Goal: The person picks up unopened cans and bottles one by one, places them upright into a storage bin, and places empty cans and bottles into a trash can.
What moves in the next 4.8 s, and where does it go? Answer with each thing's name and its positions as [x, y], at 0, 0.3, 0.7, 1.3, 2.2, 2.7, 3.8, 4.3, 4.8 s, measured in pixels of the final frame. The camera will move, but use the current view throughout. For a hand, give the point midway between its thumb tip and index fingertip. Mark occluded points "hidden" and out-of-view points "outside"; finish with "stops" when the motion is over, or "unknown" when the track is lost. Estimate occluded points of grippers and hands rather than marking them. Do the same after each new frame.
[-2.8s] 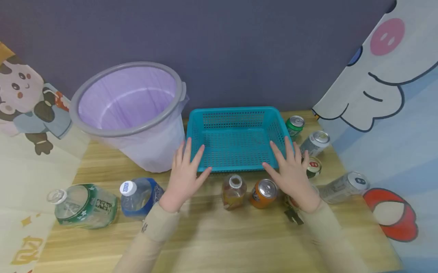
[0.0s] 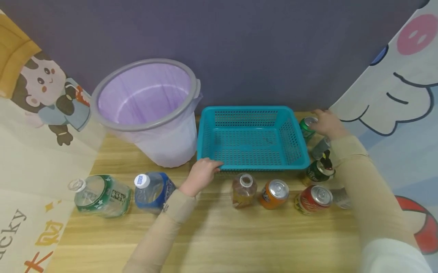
small green soda can: [307, 127] [307, 127] [305, 126] [308, 127] [306, 128] [305, 128] [309, 128] [314, 121] [307, 112]
right hand: [314, 118] [310, 122] [308, 123] [309, 123] [308, 124] [308, 124] [313, 123] [322, 115] [315, 104]

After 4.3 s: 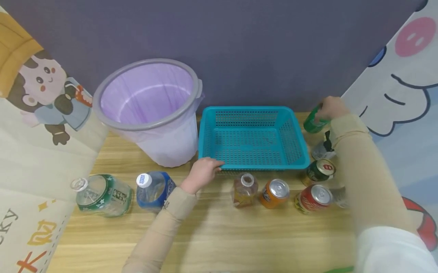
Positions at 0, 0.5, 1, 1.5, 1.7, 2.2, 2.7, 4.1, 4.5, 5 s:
small green soda can: [315, 120] [308, 111] [298, 111] [287, 117] [284, 119] [276, 125] [274, 129] stops
right hand: [322, 115] [316, 103] [303, 103] [291, 109] [289, 111] [279, 118] [276, 123] stops

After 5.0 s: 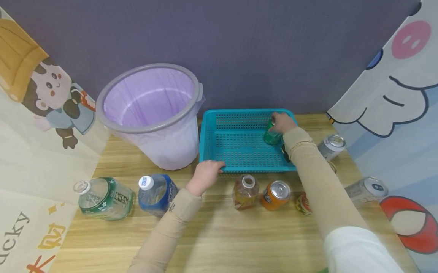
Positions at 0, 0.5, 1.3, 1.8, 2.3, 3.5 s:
right hand: [274, 123] [274, 123] [286, 118] [287, 117] [297, 121] [327, 137]

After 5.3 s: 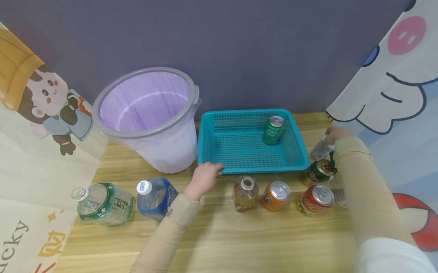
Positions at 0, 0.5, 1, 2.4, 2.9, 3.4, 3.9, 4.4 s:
short silver can: hidden [323, 148] hidden [322, 134] [318, 132] [315, 130] [312, 129] [302, 131]

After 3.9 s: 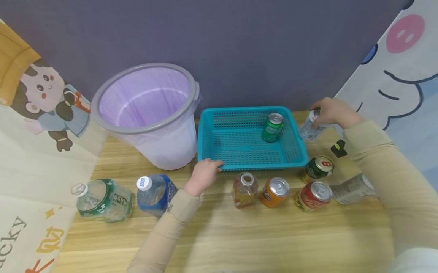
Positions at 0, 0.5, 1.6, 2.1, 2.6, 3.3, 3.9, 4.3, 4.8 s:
short silver can: [312, 126] [301, 128] [285, 142] [282, 148] [280, 150] [276, 150] stops
right hand: [315, 118] [305, 120] [287, 136] [283, 142] [281, 146] [277, 147] stops

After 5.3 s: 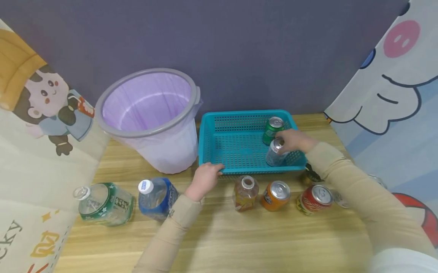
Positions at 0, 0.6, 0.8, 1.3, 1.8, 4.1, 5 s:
right hand: [280, 145] [286, 142] [289, 141] [303, 140] unknown

